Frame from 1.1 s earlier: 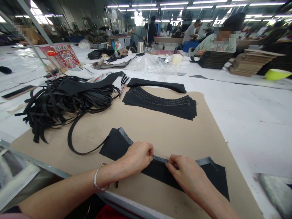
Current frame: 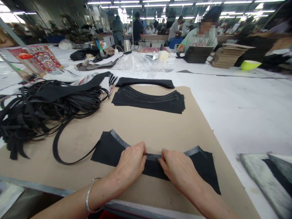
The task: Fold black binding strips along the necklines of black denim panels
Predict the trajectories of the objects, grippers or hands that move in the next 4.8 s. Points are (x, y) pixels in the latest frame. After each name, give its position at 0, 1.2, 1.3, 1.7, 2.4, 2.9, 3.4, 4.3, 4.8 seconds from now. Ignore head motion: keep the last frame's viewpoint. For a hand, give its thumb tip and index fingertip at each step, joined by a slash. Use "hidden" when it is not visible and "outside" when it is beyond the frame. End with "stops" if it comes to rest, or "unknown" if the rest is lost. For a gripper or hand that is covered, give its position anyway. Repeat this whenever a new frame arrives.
black denim neckline panel: (153, 168) (146, 162) (146, 162) (148, 162) (152, 163) (152, 163) (159, 170) (144, 166) (147, 164)
left hand: (143, 155)/(144, 154) (147, 170)/(165, 162) (147, 169)/(166, 162) (148, 168)/(168, 163) (152, 171)/(169, 163) (154, 170)/(169, 163) (156, 177)/(158, 161) (120, 144)/(120, 144) (117, 143)/(120, 143)
right hand: (163, 158)/(165, 162) (183, 157)/(186, 163) (182, 156)/(186, 163) (187, 156)/(195, 156) (199, 155)/(199, 157) (197, 153)/(200, 153) (174, 153)/(176, 152) (155, 166)/(142, 160) (156, 167)/(140, 158)

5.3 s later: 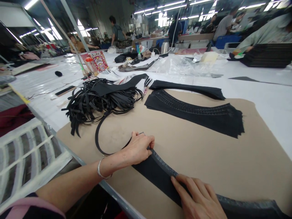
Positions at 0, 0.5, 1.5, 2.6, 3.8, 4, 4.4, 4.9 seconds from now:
black denim neckline panel: (187, 195) (176, 188) (166, 179) (160, 176) (159, 177) (160, 178) (173, 189) (175, 193)
black binding strip: (182, 185) (156, 161) (151, 156) hidden hidden hidden hidden hidden
left hand: (149, 152)/(151, 149) (144, 142)/(146, 139) (143, 142)/(144, 144) (140, 139)/(143, 137) (133, 133)/(140, 136) (130, 127)/(136, 131) (139, 145)/(150, 145) (146, 149)/(154, 155)
right hand: (187, 194)/(170, 177) (163, 180)/(154, 161) (157, 173)/(150, 158) (149, 145)/(148, 144) (151, 153)/(144, 143) (151, 153)/(143, 143) (152, 155)/(152, 154) (156, 159)/(154, 158)

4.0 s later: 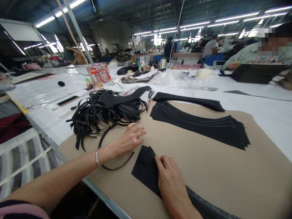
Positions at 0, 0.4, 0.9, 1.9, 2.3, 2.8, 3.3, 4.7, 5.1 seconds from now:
black denim neckline panel: (178, 198) (196, 212) (198, 216) outside outside outside outside outside outside
left hand: (141, 140)/(146, 144) (152, 159)/(163, 160) (159, 164)/(169, 171) (158, 177)/(175, 180) (163, 183)/(178, 183) (166, 189)/(185, 190) (179, 208)/(197, 200) outside outside
right hand: (163, 169)/(154, 157) (166, 171)/(165, 169) (171, 176)/(168, 175) (189, 194)/(182, 197) (196, 200)/(188, 203) (204, 210)/(197, 211) (207, 211)/(199, 209) outside outside

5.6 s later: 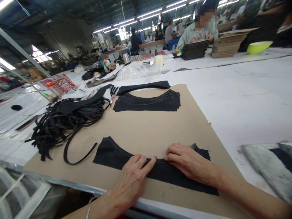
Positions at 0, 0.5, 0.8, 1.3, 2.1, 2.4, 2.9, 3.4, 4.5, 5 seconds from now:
black denim neckline panel: (155, 170) (157, 176) (157, 177) (156, 175) (152, 173) (152, 173) (154, 172) (153, 172) (152, 171) (150, 170)
left hand: (141, 170)/(156, 158) (147, 169)/(162, 162) (155, 178)/(167, 165) (156, 176)/(171, 168) (170, 174)/(181, 165) (174, 170)/(186, 168) (177, 175)/(190, 168) (179, 174)/(192, 167) (183, 176)/(198, 164) (183, 175)/(199, 164)
right hand: (170, 160)/(169, 166) (172, 169)/(169, 172) (174, 169)/(172, 174) (184, 170)/(185, 174) (191, 171)/(190, 167) (192, 167)/(190, 168) (201, 168)/(197, 171) (205, 167)/(197, 168) (216, 168)/(202, 167) (223, 178)/(201, 164)

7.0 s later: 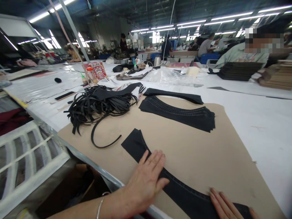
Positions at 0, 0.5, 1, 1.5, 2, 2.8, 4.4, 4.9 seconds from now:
black denim neckline panel: (176, 192) (164, 179) (175, 135) (165, 112) (175, 116) stops
left hand: (168, 183)/(168, 159) (136, 144)/(138, 133) (140, 109)/(142, 104) (164, 118)/(165, 114) (256, 193)/(265, 197) unknown

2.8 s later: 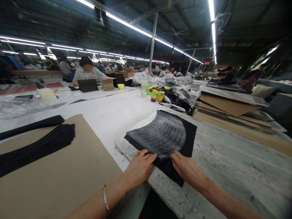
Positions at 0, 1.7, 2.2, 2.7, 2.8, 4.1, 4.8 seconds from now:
black denim neckline panel: (161, 163) hidden (103, 139) outside outside outside outside
left hand: (152, 164)/(159, 156) (170, 161)/(173, 159) (65, 151)/(79, 153) unknown

